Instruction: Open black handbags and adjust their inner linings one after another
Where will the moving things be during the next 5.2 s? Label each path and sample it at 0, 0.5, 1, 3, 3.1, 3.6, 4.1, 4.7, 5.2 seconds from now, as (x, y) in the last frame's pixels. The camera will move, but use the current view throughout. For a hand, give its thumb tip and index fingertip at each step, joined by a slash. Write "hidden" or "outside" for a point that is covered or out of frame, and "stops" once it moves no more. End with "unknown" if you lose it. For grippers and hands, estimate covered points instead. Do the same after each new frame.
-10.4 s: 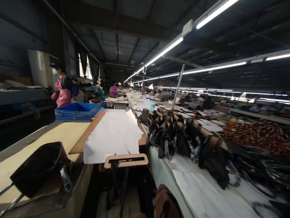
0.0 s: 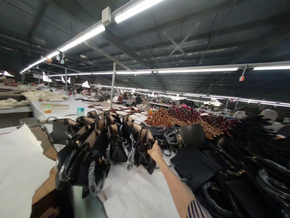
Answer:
black handbag with tan interior and dark lining: (145, 151) (156, 170) outside outside outside outside hidden hidden hidden
right hand: (149, 147)/(153, 143) (166, 165)/(164, 158) outside outside outside outside unknown

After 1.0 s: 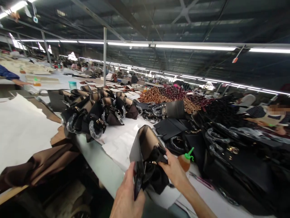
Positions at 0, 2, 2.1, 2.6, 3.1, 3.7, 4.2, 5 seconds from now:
black handbag with tan interior and dark lining: (149, 162) (145, 158) (142, 162) (130, 185) outside outside outside outside
right hand: (160, 161)/(158, 149) (157, 154)/(157, 148) (154, 156)/(153, 151) (142, 166)/(140, 155) (97, 191)/(101, 185) (88, 208)/(91, 207) outside (73, 213)/outside

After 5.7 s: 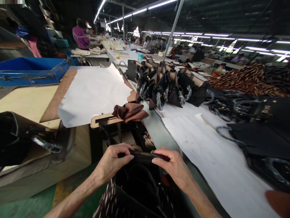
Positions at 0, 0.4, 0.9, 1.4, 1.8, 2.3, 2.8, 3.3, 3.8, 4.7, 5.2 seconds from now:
black handbag with tan interior and dark lining: (137, 187) (137, 188) (139, 186) (141, 185) (141, 184) (140, 185) (142, 186) (142, 187) (152, 170) (157, 175) (162, 178)
left hand: (133, 155)/(129, 162) (133, 160)/(131, 167) (133, 154)/(130, 161) (133, 152)/(130, 159) (133, 153)/(131, 159) (133, 153)/(130, 158) (135, 153)/(132, 159) (136, 155)/(133, 160) (141, 146)/(132, 129) (162, 143)/(152, 151) (138, 148)/(146, 147)
right hand: (154, 159)/(153, 159) (154, 158)/(154, 162) (155, 156)/(157, 165) (154, 156)/(161, 167) (155, 157)/(165, 167) (154, 157)/(163, 168) (156, 158)/(153, 161) (147, 159)/(147, 165) (167, 144)/(165, 149) (178, 154)/(171, 159) (182, 158)/(182, 167)

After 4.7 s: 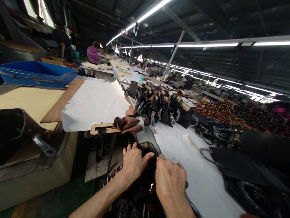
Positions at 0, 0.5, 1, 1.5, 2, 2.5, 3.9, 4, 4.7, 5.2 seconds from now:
black handbag with tan interior and dark lining: (146, 180) (150, 185) (151, 185) (151, 187) (152, 186) (153, 187) (155, 192) (155, 192) (161, 193) (151, 192)
left hand: (153, 153)/(143, 161) (132, 156)/(139, 157) (141, 158)/(146, 147) (148, 154)/(146, 157) (149, 154)/(146, 154) (150, 153)/(149, 150) (153, 161)/(156, 162) (153, 161)/(157, 163) (160, 178)/(164, 153) (145, 161)/(152, 153)
right hand: (164, 161)/(159, 166) (167, 167)/(167, 176) (166, 170)/(166, 182) (167, 172)/(169, 186) (167, 172)/(171, 188) (169, 174)/(172, 188) (175, 177)/(185, 192) (175, 180)/(183, 194) (169, 167)/(167, 173) (164, 170)/(164, 178)

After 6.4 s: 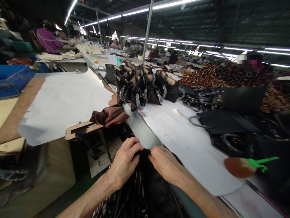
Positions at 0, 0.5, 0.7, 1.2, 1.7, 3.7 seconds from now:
left hand: (135, 156)/(143, 154) (140, 155)/(142, 155) (139, 153)/(141, 155) (137, 152)/(138, 153) (139, 150)/(143, 142) unknown

